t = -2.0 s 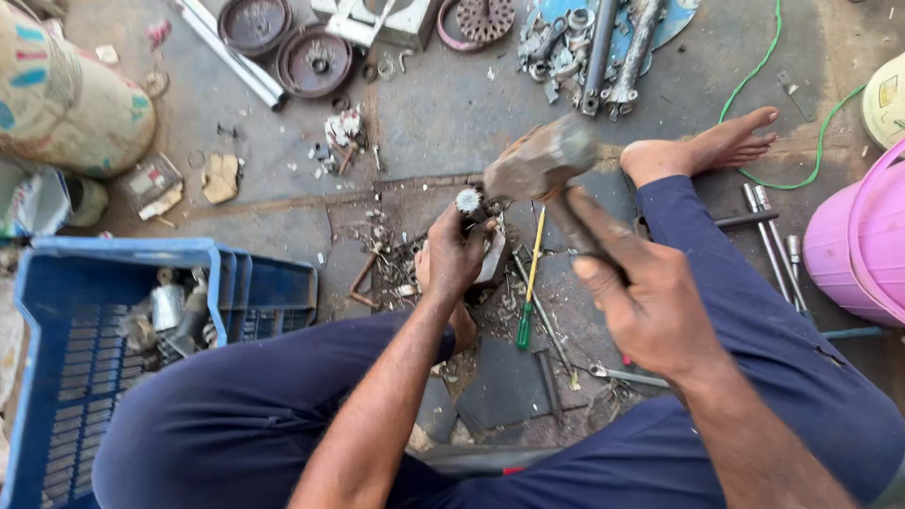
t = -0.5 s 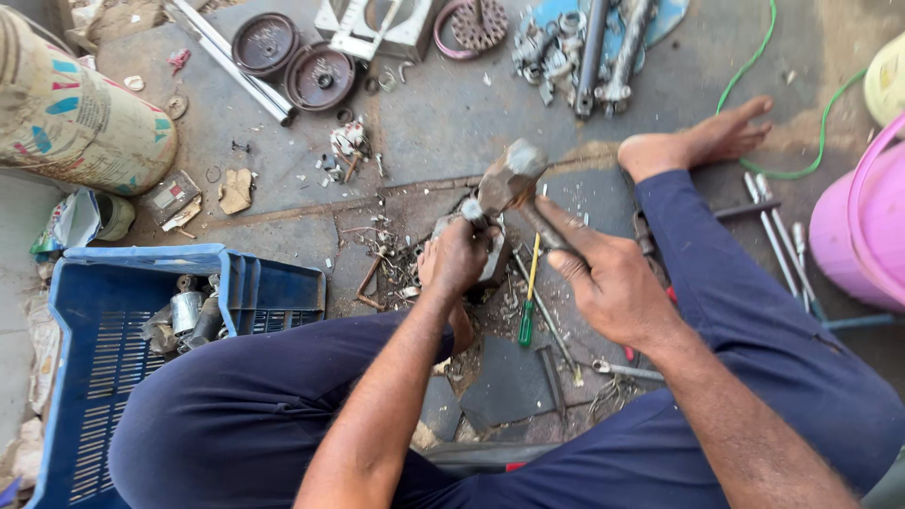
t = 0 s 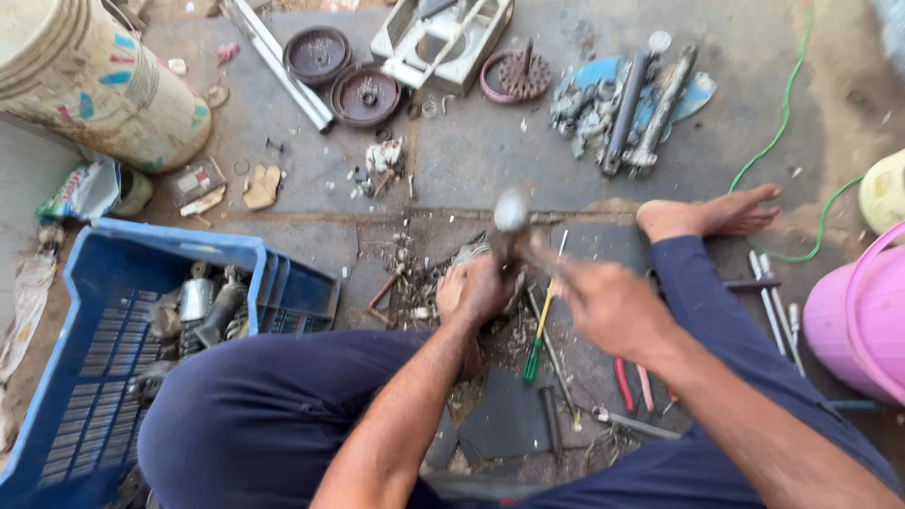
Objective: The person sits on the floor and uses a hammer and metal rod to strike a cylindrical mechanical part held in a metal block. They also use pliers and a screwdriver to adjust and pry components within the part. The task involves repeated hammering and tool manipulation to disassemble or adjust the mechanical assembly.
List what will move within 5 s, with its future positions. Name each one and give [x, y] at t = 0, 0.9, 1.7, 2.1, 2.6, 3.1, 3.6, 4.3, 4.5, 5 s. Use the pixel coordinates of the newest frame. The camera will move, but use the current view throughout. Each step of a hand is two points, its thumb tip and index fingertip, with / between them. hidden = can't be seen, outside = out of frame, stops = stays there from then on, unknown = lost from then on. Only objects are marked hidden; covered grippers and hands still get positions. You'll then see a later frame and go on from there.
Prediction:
sledge hammer with metal handle: [534, 254] [602, 279] [601, 294] [646, 330] [645, 334] [632, 331] [596, 338] [628, 330] stops
steel chisel rod: [502, 259] [488, 244] [581, 302] [626, 330] [625, 338] [612, 334] [569, 331] [480, 226] [482, 228] [493, 234]
round metal bearing part: hidden hidden [486, 253] [490, 262] [497, 273] [496, 268] [502, 272] stops
left hand: [521, 273]/[516, 266] [496, 273]/[480, 266] [544, 275]/[535, 261] [491, 282]/[485, 239] [501, 280]/[483, 253] [509, 287]/[486, 247] [566, 308]/[568, 312] [496, 231]/[492, 221] [498, 232]/[493, 224] [513, 238]/[507, 233]
right hand: [559, 281]/[542, 228] [582, 305]/[599, 307] [582, 303]/[580, 310] [629, 323]/[617, 325] [629, 328]/[616, 329] [614, 328]/[605, 331] [581, 343]/[590, 342] [612, 327]/[605, 319] stops

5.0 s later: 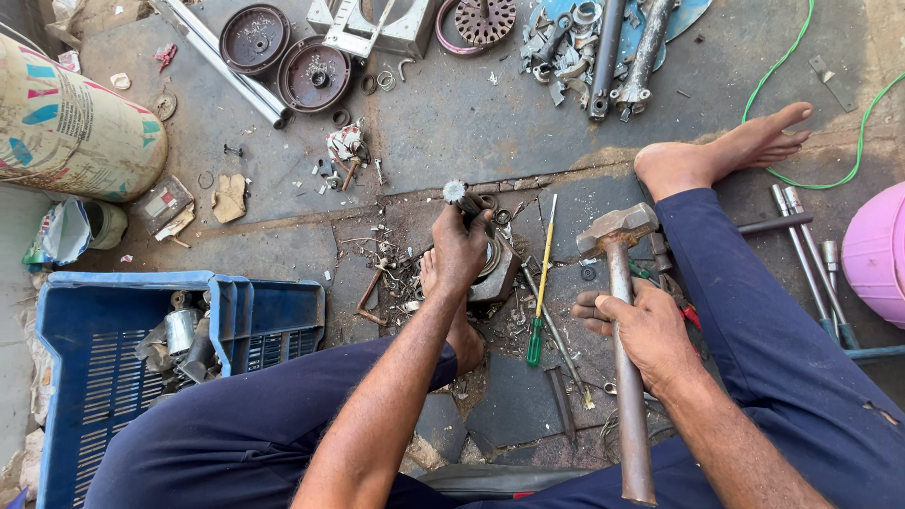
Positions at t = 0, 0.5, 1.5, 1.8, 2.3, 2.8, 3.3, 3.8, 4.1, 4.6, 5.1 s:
sledge hammer with metal handle: [622, 297] [622, 297] [558, 221] [586, 188] [579, 206] [543, 202] [623, 265] [641, 273] [644, 276] [646, 281] [619, 236]
steel chisel rod: [465, 212] [480, 220] [480, 219] [481, 214] [487, 213] [495, 204] [456, 187] [462, 197] [466, 204] [473, 209] [495, 216]
left hand: [489, 213]/[481, 208] [501, 218]/[489, 209] [497, 214]/[488, 193] [500, 218]/[489, 195] [502, 217]/[494, 192] [501, 209]/[500, 181] [475, 190]/[462, 179] [478, 200]/[468, 194] [484, 209]/[479, 205] [492, 215]/[483, 203] [509, 221]/[503, 205]
right hand: [602, 299]/[598, 289] [601, 300]/[596, 294] [547, 225]/[556, 193] [550, 220]/[559, 210] [551, 226]/[558, 173] [534, 218]/[545, 169] [615, 277]/[607, 251] [633, 282]/[623, 265] [632, 284]/[630, 260] [636, 289]/[631, 260] [622, 257]/[611, 234]

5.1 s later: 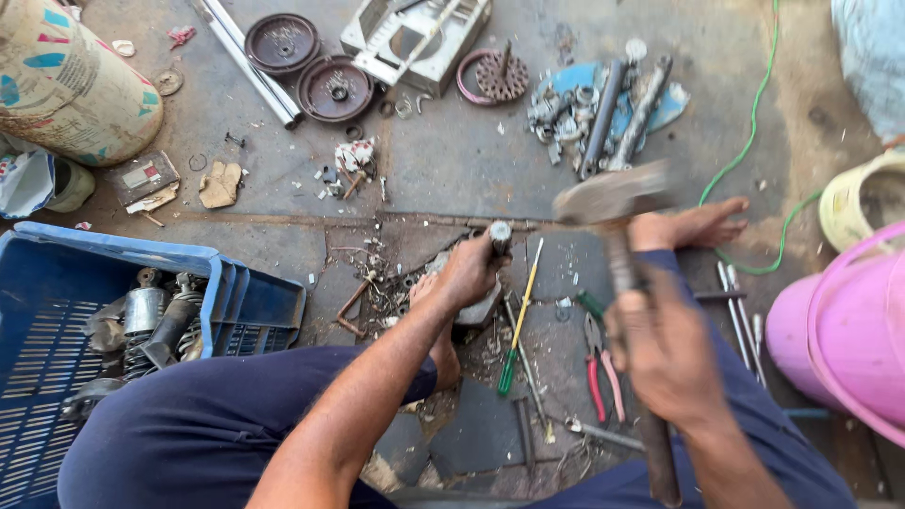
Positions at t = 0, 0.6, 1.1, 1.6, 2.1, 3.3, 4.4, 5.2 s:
sledge hammer with metal handle: [625, 276] [609, 246] [607, 280] [620, 299] [620, 301] [584, 342] [574, 362] [574, 380]
steel chisel rod: [493, 249] [494, 250] [484, 245] [465, 238] [467, 243] [462, 356] [411, 207] [441, 286]
left hand: [506, 255]/[502, 240] [509, 258]/[504, 244] [499, 252]/[492, 243] [480, 243]/[474, 237] [484, 250]/[478, 241] [471, 332]/[447, 295] [426, 214]/[428, 198] [477, 295]/[484, 265]
right hand: [629, 292]/[615, 274] [613, 269]/[612, 234] [604, 291]/[600, 270] [613, 299]/[607, 279] [614, 303]/[608, 283] [564, 329]/[568, 338] [556, 353]/[578, 370] [561, 387]/[589, 387]

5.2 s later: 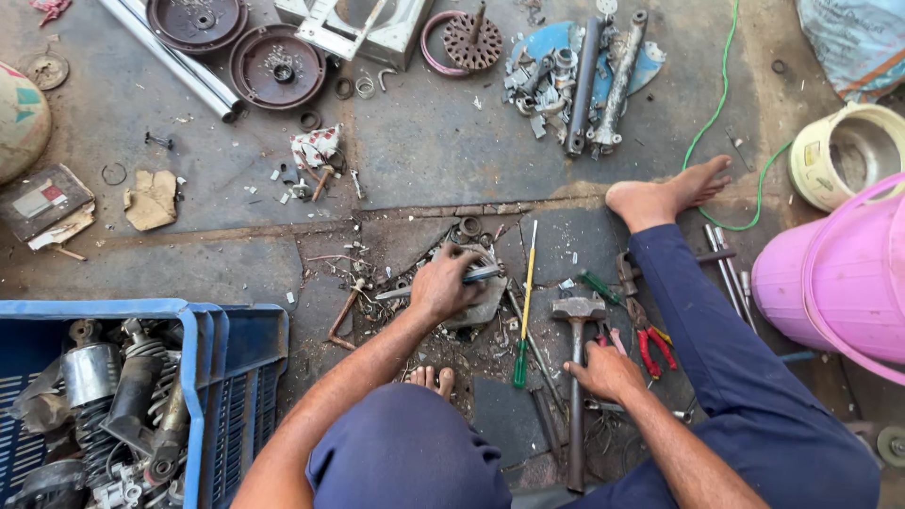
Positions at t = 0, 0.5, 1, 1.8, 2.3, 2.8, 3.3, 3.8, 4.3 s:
sledge hammer with metal handle: [578, 356] [573, 359] [571, 363] [570, 365] [569, 365] [559, 347] [554, 338] [552, 339] [544, 339]
steel chisel rod: [438, 284] [453, 250] [478, 218] [475, 243] [484, 245] [498, 183] [712, 247] [670, 230] [503, 227]
left hand: [479, 289]/[481, 255] [480, 265]/[456, 243] [510, 207]/[491, 226] [509, 230]/[498, 250] [520, 240]/[513, 245] [568, 214]/[519, 216] [760, 269]/[672, 288] [717, 240]/[655, 257] [542, 201]/[518, 231]
right hand: [568, 366]/[592, 361] [564, 363]/[587, 359] [563, 368]/[584, 364] [561, 370]/[582, 362] [560, 371]/[582, 363] [549, 358]/[567, 366] [548, 356]/[555, 352] [550, 357]/[549, 355] [546, 354]/[537, 347]

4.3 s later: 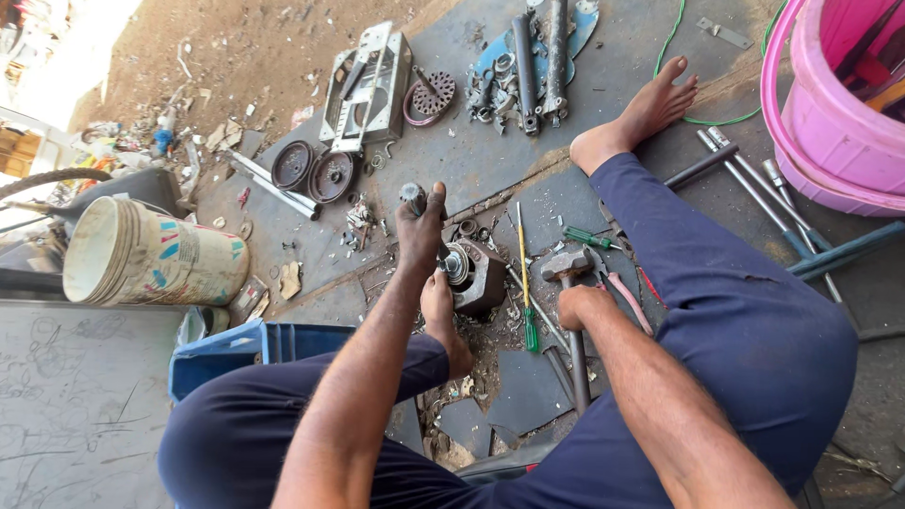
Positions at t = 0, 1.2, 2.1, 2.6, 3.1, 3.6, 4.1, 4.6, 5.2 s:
sledge hammer with metal handle: [573, 305] [575, 319] stops
steel chisel rod: [420, 216] [455, 214] [427, 277] [425, 280] [429, 276] [435, 224] [437, 232] [445, 226] [455, 231]
left hand: [440, 186]/[440, 215] [476, 188]/[475, 209] [481, 288]/[452, 253] [465, 298]/[451, 262] [465, 294]/[458, 254] [447, 194]/[455, 214] [441, 204]/[447, 227] [455, 207]/[459, 224] [470, 213]/[472, 240]
right hand: [574, 318]/[573, 315] [580, 328]/[580, 324] [579, 330]/[578, 326] [580, 333]/[577, 328] [581, 331]/[579, 327] [580, 331]/[579, 330] [579, 329]/[578, 328] [580, 329]/[580, 328] [572, 331]/[586, 327]

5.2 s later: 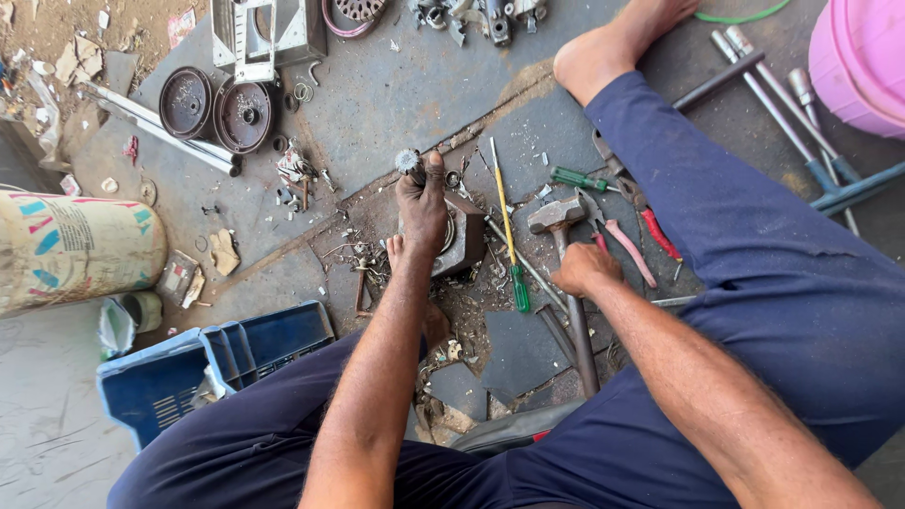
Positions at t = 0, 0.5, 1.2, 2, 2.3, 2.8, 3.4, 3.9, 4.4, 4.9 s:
sledge hammer with metal handle: [567, 266] [530, 184] [443, 125] [487, 180] [486, 190] [478, 197] [486, 197] [493, 195] stops
steel chisel rod: [419, 182] [420, 180] [439, 177] [394, 179] [408, 187] [393, 190] [375, 188] [391, 180] [383, 192] [410, 195]
left hand: [436, 158]/[441, 190] [442, 158]/[445, 175] [448, 155]/[448, 169] [419, 154]/[412, 179] [434, 167]/[427, 192] [418, 171]/[407, 187] [399, 166]/[389, 188] [416, 161]/[405, 183] [410, 171]/[401, 194] [434, 175]/[426, 191]
right hand: [559, 275]/[573, 268] [518, 211]/[523, 183] [472, 173]/[443, 99] [504, 207]/[484, 146] [502, 217]/[479, 156] [498, 225]/[473, 164] [502, 223]/[478, 161] [507, 223]/[489, 165] stops

